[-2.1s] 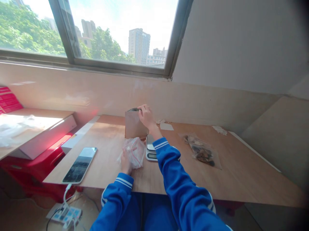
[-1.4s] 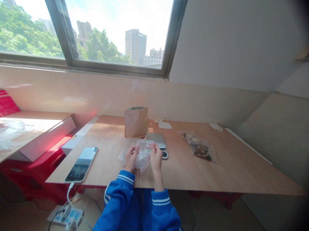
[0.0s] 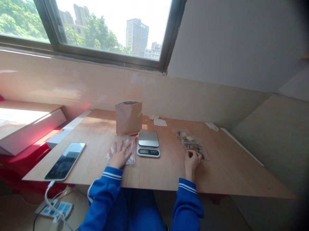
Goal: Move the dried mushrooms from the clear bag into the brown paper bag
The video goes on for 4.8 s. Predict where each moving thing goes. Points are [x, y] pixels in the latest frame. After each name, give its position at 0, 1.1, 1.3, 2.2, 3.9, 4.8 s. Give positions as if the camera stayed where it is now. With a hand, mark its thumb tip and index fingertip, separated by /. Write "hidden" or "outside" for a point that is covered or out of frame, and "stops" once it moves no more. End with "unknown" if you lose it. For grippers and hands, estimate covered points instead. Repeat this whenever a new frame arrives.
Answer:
empty clear zip bag: [123, 151] [111, 157] stops
clear zip bag of dark dried mushrooms: [197, 151] [132, 142] [133, 142] [144, 144] [124, 145] [125, 146]
handful of dried mushrooms: hidden hidden hidden hidden [123, 145] [130, 95]
left hand: [131, 152]/[130, 143] [131, 146]/[133, 147] [132, 146]/[135, 149] [125, 145]/[133, 145] [123, 147]/[120, 147] [118, 145]/[120, 147]
right hand: [189, 152]/[188, 152] [133, 149]/[131, 146] [135, 148]/[132, 148] [156, 144]/[155, 147] [120, 150]/[122, 147] [127, 96]/[129, 94]

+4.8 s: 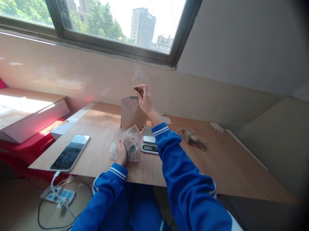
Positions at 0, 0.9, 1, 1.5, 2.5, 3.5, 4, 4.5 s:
handful of dried mushrooms: [138, 89] [136, 93] [140, 93] [140, 96] hidden hidden hidden hidden
handful of dried mushrooms: hidden hidden hidden hidden hidden [129, 140] [133, 130] [141, 94]
right hand: [136, 90]/[137, 87] [136, 96]/[135, 94] [140, 95]/[137, 93] [140, 98]/[138, 95] [129, 153]/[129, 145] [123, 147]/[126, 142] [129, 138]/[129, 127] [135, 97]/[138, 90]

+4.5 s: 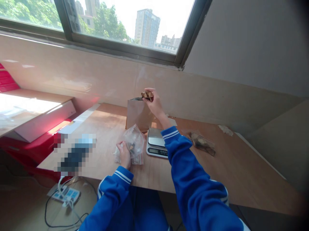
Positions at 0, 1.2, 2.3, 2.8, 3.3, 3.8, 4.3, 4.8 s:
handful of dried mushrooms: hidden hidden hidden hidden hidden [133, 149] [148, 116] [142, 99]
right hand: [142, 99]/[145, 91] [142, 98]/[142, 98] [133, 157]/[128, 141] [132, 158]/[125, 144] unknown

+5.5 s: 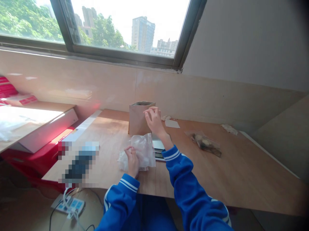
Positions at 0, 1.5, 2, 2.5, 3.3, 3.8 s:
clear zip bag of dark dried mushrooms: [142, 150] [144, 152] [139, 156] [141, 159] stops
clear zip bag of pale and dark dried pieces: [207, 144] [207, 144] [210, 147] [184, 163] [154, 150] [152, 151]
left hand: [132, 148]/[132, 149] [136, 141]/[134, 139] [143, 155]/[143, 147] [153, 154]/[155, 147] [155, 153]/[157, 159] [156, 154]/[157, 158]
right hand: [146, 113]/[144, 114] [187, 153]/[185, 149] [202, 147]/[202, 145] [201, 154]/[197, 156] [158, 159]/[154, 152] [158, 158]/[153, 152]

